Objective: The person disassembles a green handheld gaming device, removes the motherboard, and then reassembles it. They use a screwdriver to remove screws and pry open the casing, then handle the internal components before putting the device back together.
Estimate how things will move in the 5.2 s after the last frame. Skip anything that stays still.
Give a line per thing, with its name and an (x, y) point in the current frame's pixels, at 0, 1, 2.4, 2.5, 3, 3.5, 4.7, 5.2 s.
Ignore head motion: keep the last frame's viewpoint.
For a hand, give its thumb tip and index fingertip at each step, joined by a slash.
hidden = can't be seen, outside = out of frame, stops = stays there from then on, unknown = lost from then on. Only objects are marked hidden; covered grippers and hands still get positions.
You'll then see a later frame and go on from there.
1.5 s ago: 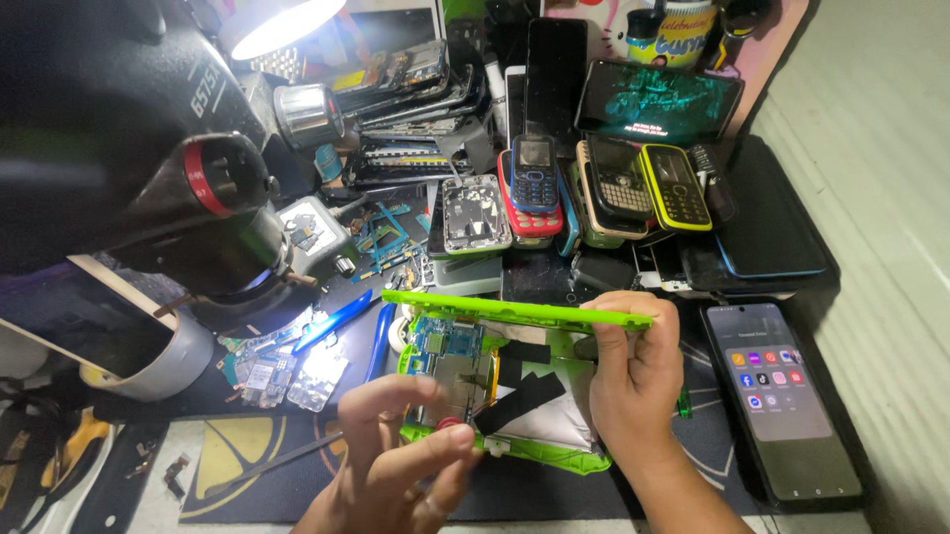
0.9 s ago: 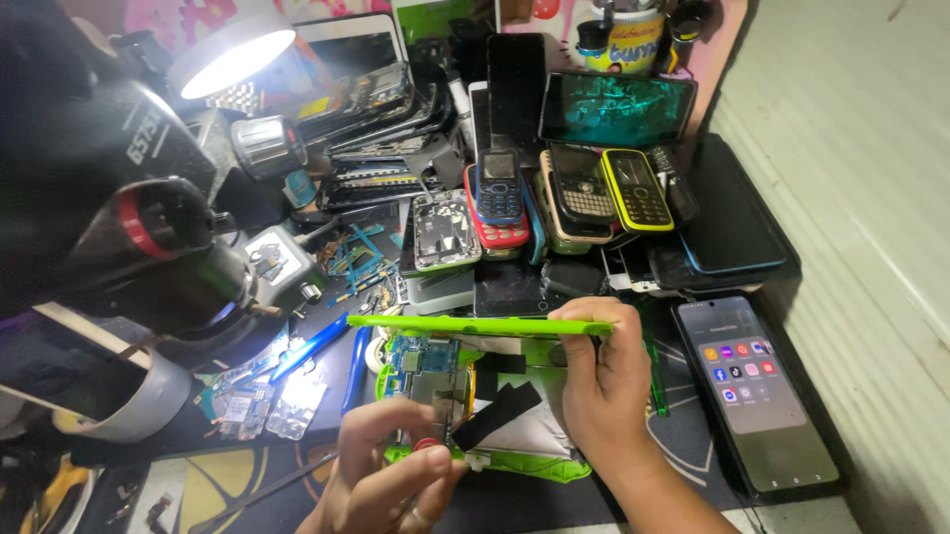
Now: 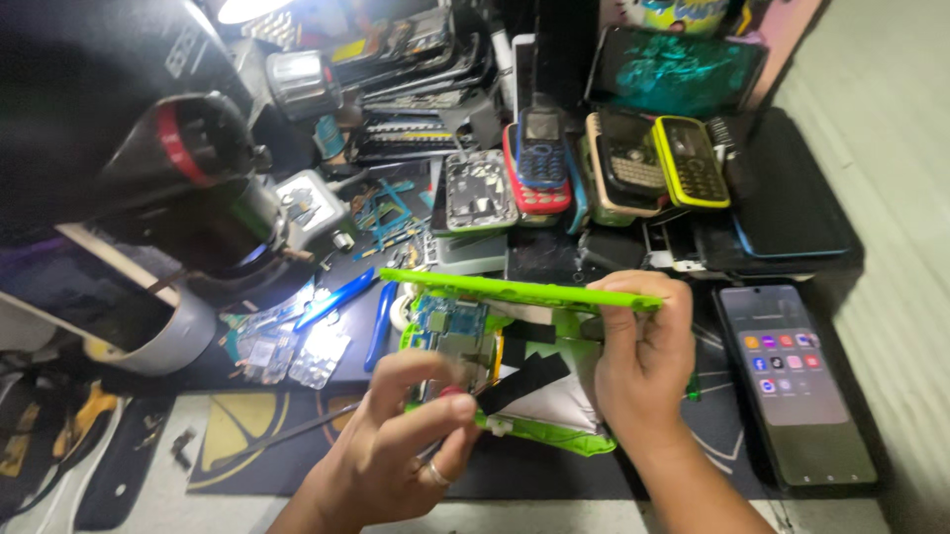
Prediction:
green handheld device casing: (520, 349) (520, 352) (541, 348) (523, 349) (512, 353) (516, 353) (502, 343) (510, 342)
red-capped screwdriver: (451, 393) (397, 340) (472, 321) (479, 330) (422, 374) (433, 446) hidden (380, 438)
left hand: (465, 422)/(454, 396) (430, 370)/(356, 321) (506, 328)/(406, 288) (517, 337)/(423, 293) (451, 394)/(373, 357) (410, 462)/(402, 452) (419, 434)/(426, 404) (382, 338)/(355, 338)
right hand: (608, 295)/(615, 293) (603, 303)/(650, 288) (560, 345)/(572, 333) (547, 355)/(562, 334) (559, 332)/(572, 321) (583, 319)/(586, 321) (475, 407)/(475, 373) (476, 415)/(487, 379)

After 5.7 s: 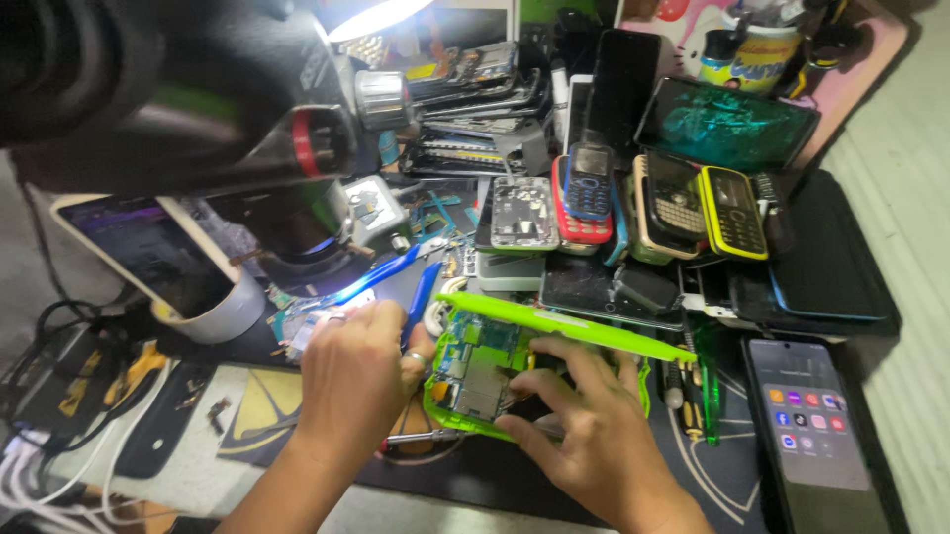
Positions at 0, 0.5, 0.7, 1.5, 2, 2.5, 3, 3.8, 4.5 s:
blue-handled cutters: (398, 285) (442, 410) (491, 418) (432, 409) (445, 406) (462, 409) (466, 410) (469, 413) (479, 417)
left hand: (421, 329)/(396, 333) (438, 479)/(425, 463) (490, 474)/(477, 457) (424, 463)/(433, 385) (427, 442)/(453, 380) (428, 439)/(452, 391) (429, 437)/(451, 396) (438, 443)/(455, 397) (442, 441)/(443, 411)
right hand: (508, 427)/(520, 391) (525, 422)/(533, 348) (540, 401)/(541, 401) (523, 440)/(526, 395) (521, 435)/(526, 409) (535, 412)/(535, 397) stops

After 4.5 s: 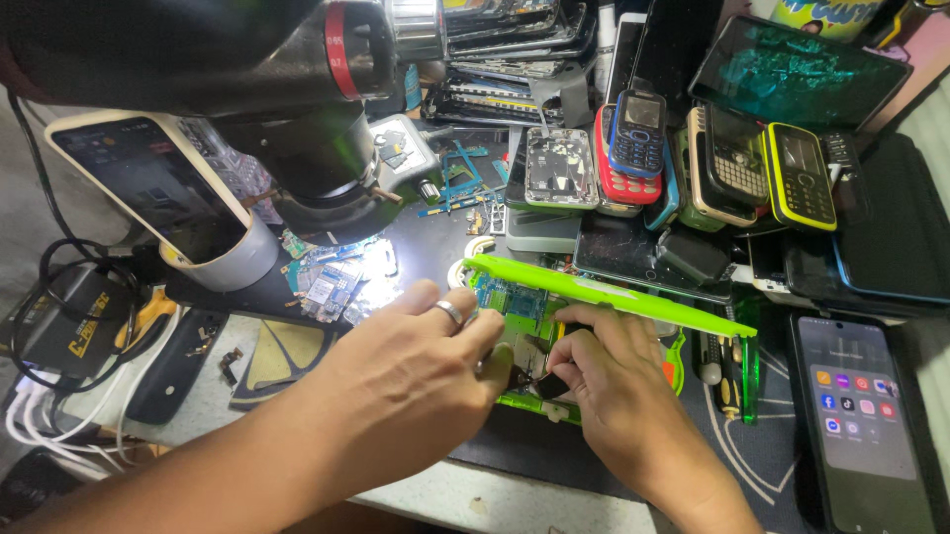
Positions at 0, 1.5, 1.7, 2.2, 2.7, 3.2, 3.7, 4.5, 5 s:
blue-handled cutters: (508, 375) (452, 355) (451, 361) (459, 357) (469, 373) (440, 356) (415, 340) (417, 243) (424, 245)
left hand: (464, 397)/(466, 366) (440, 386)/(455, 331) (436, 390)/(454, 339) (437, 402)/(468, 346) (452, 416)/(477, 355) (484, 439)/(490, 380) (421, 371)/(424, 313) (441, 278)/(417, 263) (453, 281)/(434, 233)
right hand: (556, 376)/(563, 358) (545, 397)/(542, 374) (555, 399)/(528, 361) (539, 391)/(538, 371) (539, 400)/(543, 374) (548, 407)/(544, 375) (545, 403)/(543, 379) (530, 386)/(534, 352) (533, 384)/(535, 338)

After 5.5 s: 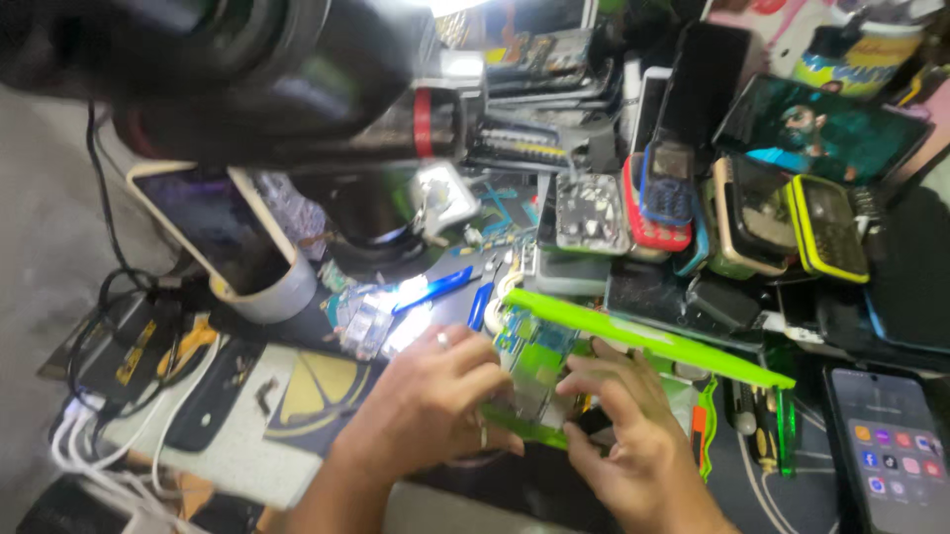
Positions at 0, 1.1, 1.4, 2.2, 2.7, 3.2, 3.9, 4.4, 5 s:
blue motherboard: (534, 371) (544, 365) (538, 363) (558, 412) (560, 408) (553, 398) (552, 383) (584, 372) (584, 367)
left hand: (507, 455)/(497, 393) (515, 419)/(514, 374) (504, 422)/(517, 381) (525, 455)/(533, 451) (532, 435)/(534, 416) (494, 432)/(517, 384) (526, 410)/(527, 348) (550, 408)/(557, 363) (574, 413)/(586, 376)
right hand: (570, 433)/(570, 386) (570, 436)/(606, 335) (567, 435)/(597, 329) (598, 420)/(604, 338) (621, 386)/(610, 379) (618, 374)/(616, 378) (614, 379)/(602, 365) (605, 376)/(613, 371) (611, 366)/(617, 363)

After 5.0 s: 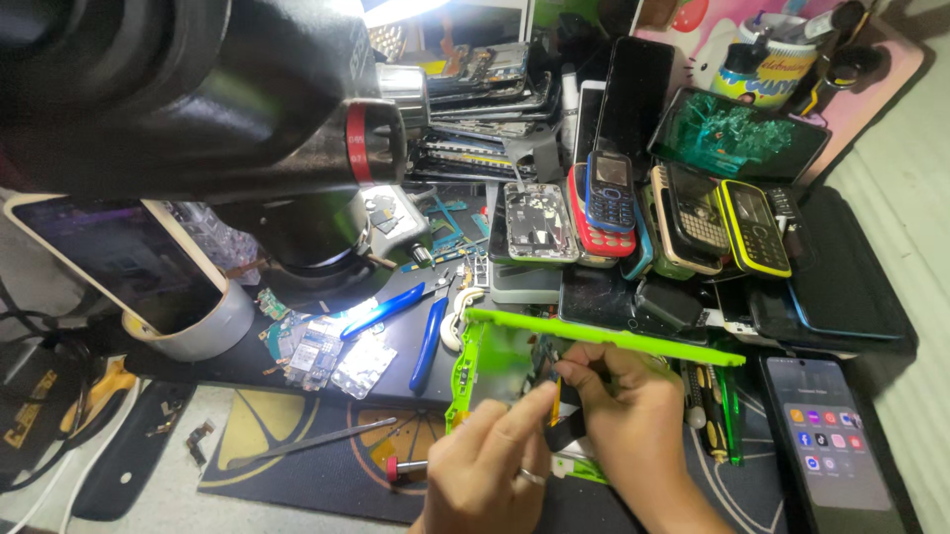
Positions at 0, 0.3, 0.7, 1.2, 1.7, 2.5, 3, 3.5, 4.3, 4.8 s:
blue motherboard: (540, 374) (518, 372) (504, 380) (501, 375) (503, 385) (471, 391) (468, 404) (525, 440) (574, 423) (574, 409)
small part with orange flex cable: hidden hidden (570, 358) (619, 353) (683, 346) (635, 311) stops
left hand: (533, 420)/(543, 382) (500, 401)/(491, 357) (485, 395)/(480, 350) (480, 386)/(477, 344) (477, 398)/(476, 353) (445, 404)/(413, 358) (419, 400)/(408, 377) (487, 412)/(482, 364) (509, 424)/(492, 366) (544, 463)/(525, 411)
right hand: (567, 367)/(572, 364) (582, 365)/(579, 340) (591, 361)/(584, 352) (636, 446)/(633, 432) (680, 356)/(701, 330) (671, 378)/(690, 363) (648, 418)/(666, 415) (573, 419)/(562, 397) (625, 399)/(614, 384) (632, 389)/(603, 369)

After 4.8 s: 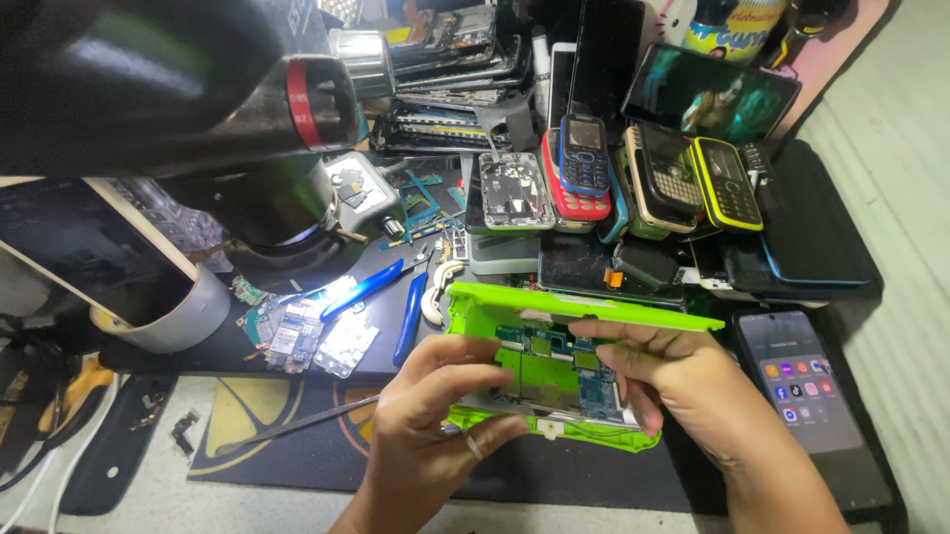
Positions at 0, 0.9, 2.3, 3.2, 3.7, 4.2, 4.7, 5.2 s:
blue motherboard: (552, 375) (543, 418) (560, 402) (579, 379) (581, 379) (581, 374) (577, 375) (570, 378)
thin metal pry tool: (297, 426) (297, 426) (408, 445) (451, 469) (431, 477) (437, 489) (443, 500) hidden
left hand: (522, 427)/(502, 379) (495, 421)/(492, 375) (484, 394)/(481, 364) (512, 431)/(507, 429) (509, 429)/(504, 427) (530, 445)/(507, 449) (523, 423)/(521, 415) (519, 435)/(522, 425)
right hand: (609, 354)/(581, 335) (565, 397)/(547, 373) (587, 339)/(522, 332) (601, 335)/(545, 342) (585, 346)/(548, 334) (587, 349)/(554, 326) (579, 355)/(551, 317) (578, 353)/(557, 317)

